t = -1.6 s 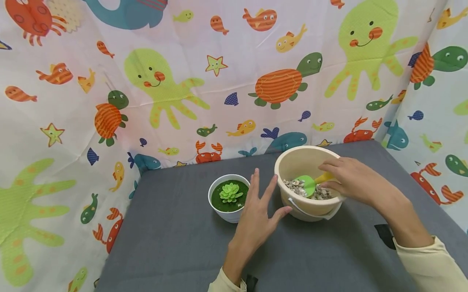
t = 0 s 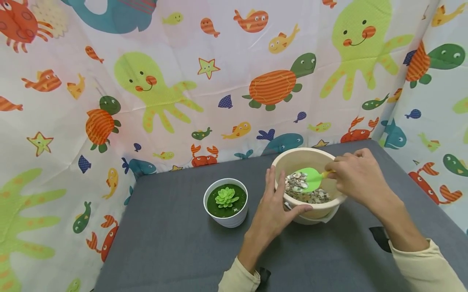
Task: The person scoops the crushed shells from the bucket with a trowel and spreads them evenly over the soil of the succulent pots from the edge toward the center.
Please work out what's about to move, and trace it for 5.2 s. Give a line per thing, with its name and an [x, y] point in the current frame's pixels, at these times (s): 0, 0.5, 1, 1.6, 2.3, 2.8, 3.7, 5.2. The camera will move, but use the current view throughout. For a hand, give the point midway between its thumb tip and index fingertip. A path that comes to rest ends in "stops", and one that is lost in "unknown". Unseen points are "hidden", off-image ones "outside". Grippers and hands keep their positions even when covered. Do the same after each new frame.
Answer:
green toy trowel with yellow and blue handle: [325, 174] [332, 173] [339, 174] [333, 171] [303, 174] [295, 175] [272, 178] [248, 186]
left hand: [297, 187] [297, 187] [283, 187] [262, 184] [235, 185] [226, 189] [217, 193] [219, 200]
right hand: [328, 174] [337, 173] [343, 174] [337, 171] [308, 173] [300, 174] [277, 175] [250, 184]

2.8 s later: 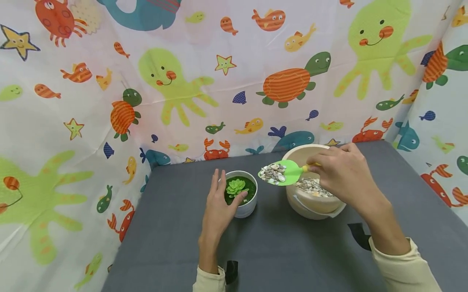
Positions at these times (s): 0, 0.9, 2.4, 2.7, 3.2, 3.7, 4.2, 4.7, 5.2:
green toy trowel with yellow and blue handle: [305, 169] [283, 171] [259, 178] [250, 183] [244, 184] [241, 184] [242, 182] [243, 182] [240, 180]
left hand: [237, 180] [229, 184] [230, 191] [230, 192] [230, 192] [230, 195] [225, 195] [236, 196] [237, 197]
right hand: [310, 168] [288, 169] [261, 176] [254, 180] [248, 181] [246, 179] [248, 178] [250, 179] [245, 174]

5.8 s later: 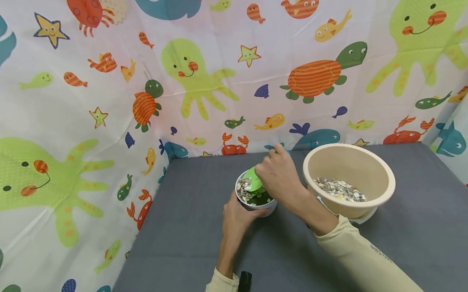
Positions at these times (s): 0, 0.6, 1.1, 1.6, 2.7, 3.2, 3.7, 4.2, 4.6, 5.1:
green toy trowel with yellow and blue handle: [260, 175] [262, 177] [261, 178] [259, 180] [262, 175] [311, 162] [381, 161] [357, 177] [353, 176] [350, 180]
left hand: [257, 197] [248, 197] [254, 195] [254, 195] [255, 200] [258, 195] [258, 190] [316, 182] [322, 184] [324, 184]
right hand: [268, 171] [267, 172] [267, 175] [264, 176] [271, 171] [321, 157] [387, 162] [361, 172] [357, 174] [354, 175]

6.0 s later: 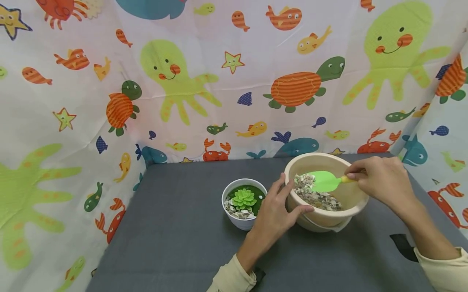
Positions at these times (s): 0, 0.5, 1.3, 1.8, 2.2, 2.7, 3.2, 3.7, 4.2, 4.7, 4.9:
green toy trowel with yellow and blue handle: [343, 179] [349, 176] [344, 172] [333, 171] [321, 170] [303, 175] [289, 180] [280, 183] [268, 187] [255, 190] [251, 189]
left hand: [303, 191] [303, 192] [300, 192] [280, 188] [268, 185] [258, 186] [246, 190] [240, 195] stops
right hand: [347, 175] [355, 170] [349, 166] [340, 165] [326, 165] [307, 169] [293, 174] [282, 180] [272, 183] [259, 183] [255, 185]

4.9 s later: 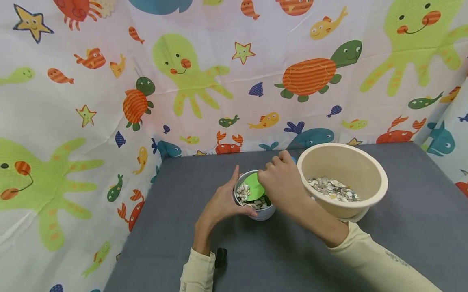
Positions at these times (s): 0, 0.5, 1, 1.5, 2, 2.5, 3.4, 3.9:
green toy trowel with yellow and blue handle: [263, 181] [260, 178] [256, 176] [260, 171] [315, 155] [369, 158] [356, 179] [349, 176]
left hand: [249, 187] [250, 188] [249, 192] [250, 195] [250, 190] [247, 196] [314, 182] [317, 185]
right hand: [267, 177] [264, 174] [263, 173] [270, 166] [324, 151] [380, 155] [350, 173] [351, 176]

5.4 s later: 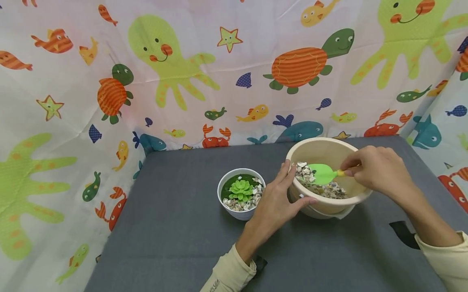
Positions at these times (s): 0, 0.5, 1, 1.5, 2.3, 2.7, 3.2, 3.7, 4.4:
green toy trowel with yellow and blue handle: [339, 173] [351, 167] [340, 165] [306, 168] [272, 177] [260, 179] [249, 180] [242, 174] [282, 158]
left hand: [306, 181] [304, 181] [273, 178] [237, 187] [233, 190] [232, 190] [232, 190] [231, 190] [231, 200]
right hand: [342, 172] [355, 166] [345, 163] [312, 167] [277, 175] [265, 179] [254, 181] [250, 176] [293, 156]

